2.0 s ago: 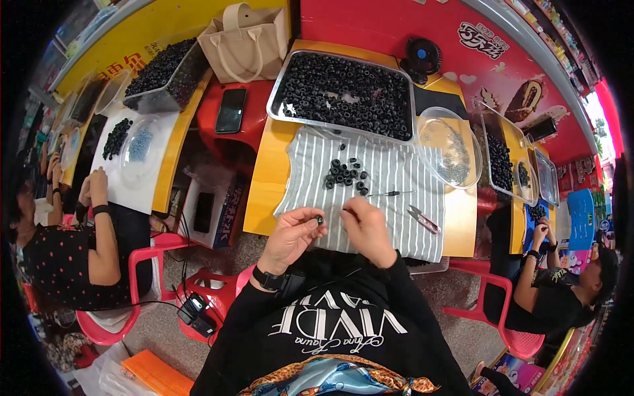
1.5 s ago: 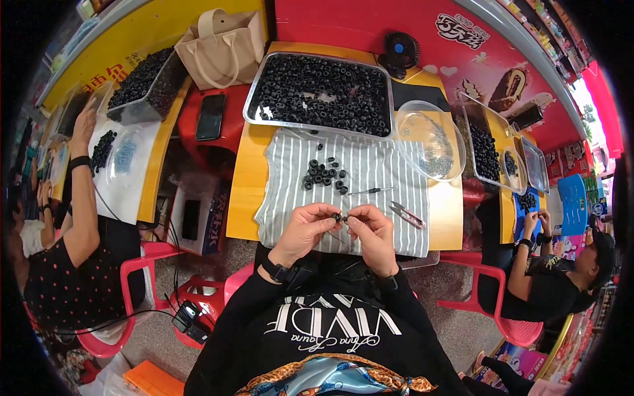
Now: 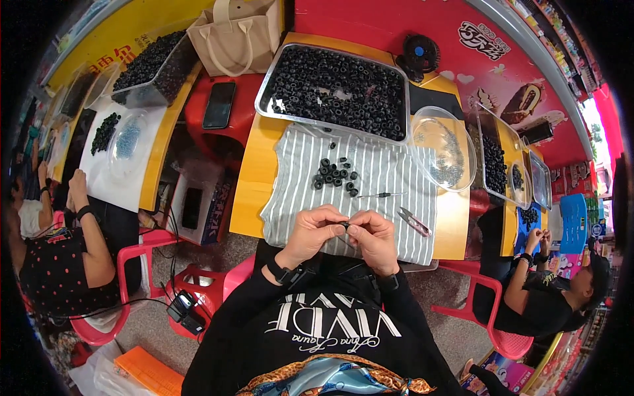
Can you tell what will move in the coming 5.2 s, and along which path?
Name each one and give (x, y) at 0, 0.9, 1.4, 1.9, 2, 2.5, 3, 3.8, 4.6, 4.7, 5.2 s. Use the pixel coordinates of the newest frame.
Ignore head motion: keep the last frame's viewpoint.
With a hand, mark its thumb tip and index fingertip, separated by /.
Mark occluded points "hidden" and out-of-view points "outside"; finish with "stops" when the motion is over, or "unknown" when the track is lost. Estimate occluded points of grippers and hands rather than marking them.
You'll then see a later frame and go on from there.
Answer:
black plastic ring: (345, 225) (343, 221) (345, 226) (340, 223) (339, 222) (335, 218) (334, 220) (338, 216) (358, 222) hidden hidden
left hand: (340, 229)/(347, 220) (340, 225)/(349, 218) (343, 231)/(352, 220) (334, 224)/(348, 219) (333, 221)/(347, 217) (326, 214)/(341, 216) (328, 214)/(340, 219) (329, 211)/(343, 195) (355, 231)/(360, 212) (380, 253)/(386, 233) (392, 257)/(394, 245)
right hand: (351, 228)/(351, 225) (348, 227)/(350, 228) (342, 232)/(353, 232) (336, 232)/(352, 229) (335, 234)/(350, 229) (335, 231)/(347, 230) (336, 230)/(345, 231) (339, 224)/(340, 209) (358, 227)/(360, 219) (356, 232)/(356, 221) (353, 229)/(352, 217)

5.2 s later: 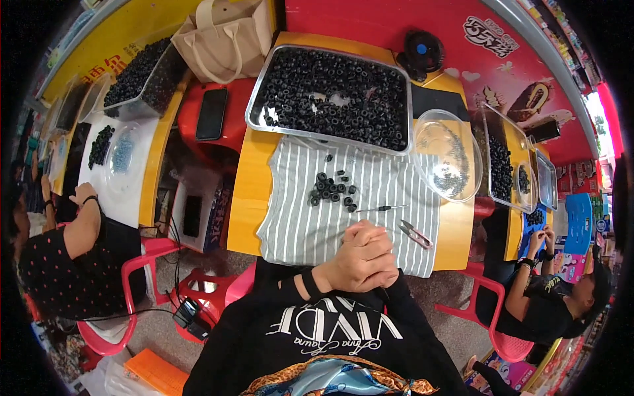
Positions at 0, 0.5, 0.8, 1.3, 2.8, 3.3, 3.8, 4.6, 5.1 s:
left hand: (390, 274)/(392, 262) (396, 266)/(394, 254) (393, 263)/(391, 252) (323, 217)/(324, 208) (335, 218)/(324, 226) (334, 218)/(336, 215) (333, 217)/(335, 211) (337, 215)/(338, 207) (387, 310)/(377, 299)
right hand: (351, 243)/(350, 231) (354, 242)/(353, 232) (353, 240)/(353, 230) (366, 234)/(368, 217) (383, 240)/(381, 230) (380, 226)/(386, 227) (360, 230)/(366, 232) (351, 214)/(359, 209) (358, 173)/(366, 175)

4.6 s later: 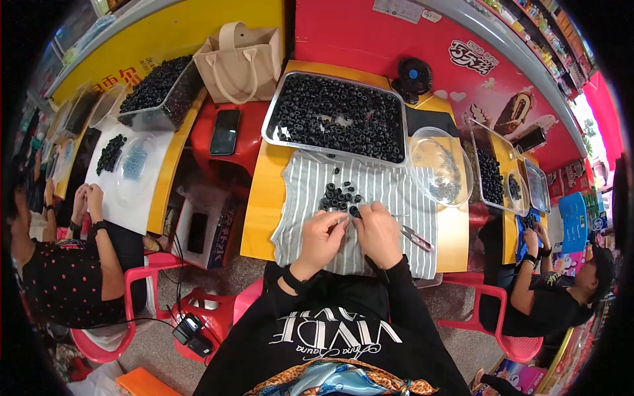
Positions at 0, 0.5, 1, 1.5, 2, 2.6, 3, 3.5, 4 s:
black plastic ring: (354, 211) hidden hidden hidden hidden hidden (375, 216) (349, 231) (342, 231)
left hand: (344, 223)/(345, 215) (396, 308)/(386, 297) (393, 317)/(386, 313) (385, 291)/(375, 292) (398, 304)/(391, 302) (399, 310)/(392, 307) (361, 247)/(361, 257) (341, 230)/(349, 222) (336, 233)/(345, 224)
right hand: (357, 221)/(364, 216) (362, 183)/(370, 185) (356, 193)/(362, 195) (359, 186)/(363, 189) (361, 192)/(365, 194) (361, 196)/(364, 196) (373, 224)/(375, 214) (360, 240)/(359, 225) (358, 188)/(359, 183)

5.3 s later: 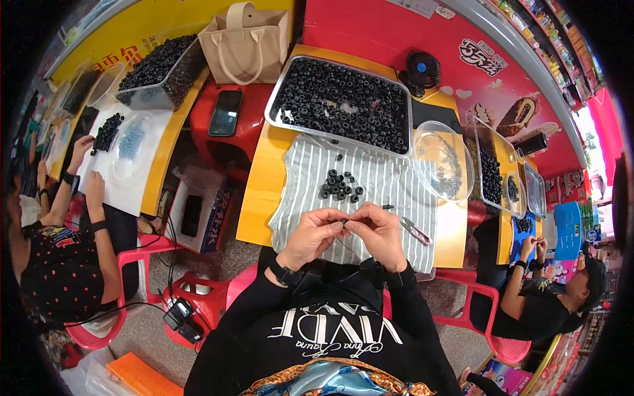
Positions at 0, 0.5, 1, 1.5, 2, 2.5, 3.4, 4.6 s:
right hand: (350, 224)/(351, 221) (348, 223)/(353, 223) (352, 174)/(353, 170) (361, 224)/(363, 220) (359, 230)/(359, 222) (355, 233)/(354, 226) (354, 232)/(357, 226) (354, 235)/(357, 231)

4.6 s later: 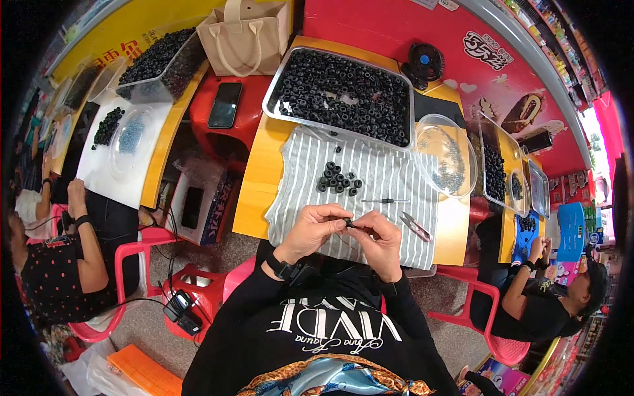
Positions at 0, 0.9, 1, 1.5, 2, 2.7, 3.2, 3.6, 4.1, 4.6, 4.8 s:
black plastic ring: (348, 223) (347, 224) (347, 224) (345, 222) (336, 217) (336, 212) (353, 218) hidden hidden hidden hidden
left hand: (342, 225)/(350, 216) (344, 227)/(352, 218) (343, 227)/(352, 219) (340, 220)/(353, 216) (330, 207)/(344, 214) (331, 205)/(344, 201) (337, 215)/(349, 200) (338, 214)/(351, 204) (342, 216)/(353, 206) (347, 219)/(358, 211) unknown
right hand: (352, 229)/(356, 225) (350, 229)/(353, 228) (348, 228)/(353, 228) (341, 228)/(353, 227) (341, 233)/(356, 233) (343, 228)/(351, 224) (356, 225)/(359, 216) (501, 183)/(510, 175) (373, 170)/(375, 153) (341, 137)/(348, 124) (341, 130)/(350, 123)

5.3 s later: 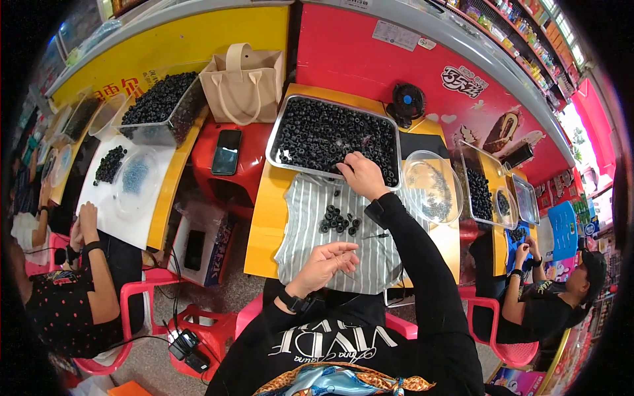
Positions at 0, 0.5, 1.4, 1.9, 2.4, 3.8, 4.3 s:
handful of black plastic rings: hidden (359, 155) (354, 214) stops
right hand: (339, 166)/(347, 167) (348, 155)/(361, 163) (374, 210)/(373, 208) (357, 200)/(354, 195) (355, 201)/(354, 198) (379, 253)/(377, 248) (366, 229)/(372, 227)

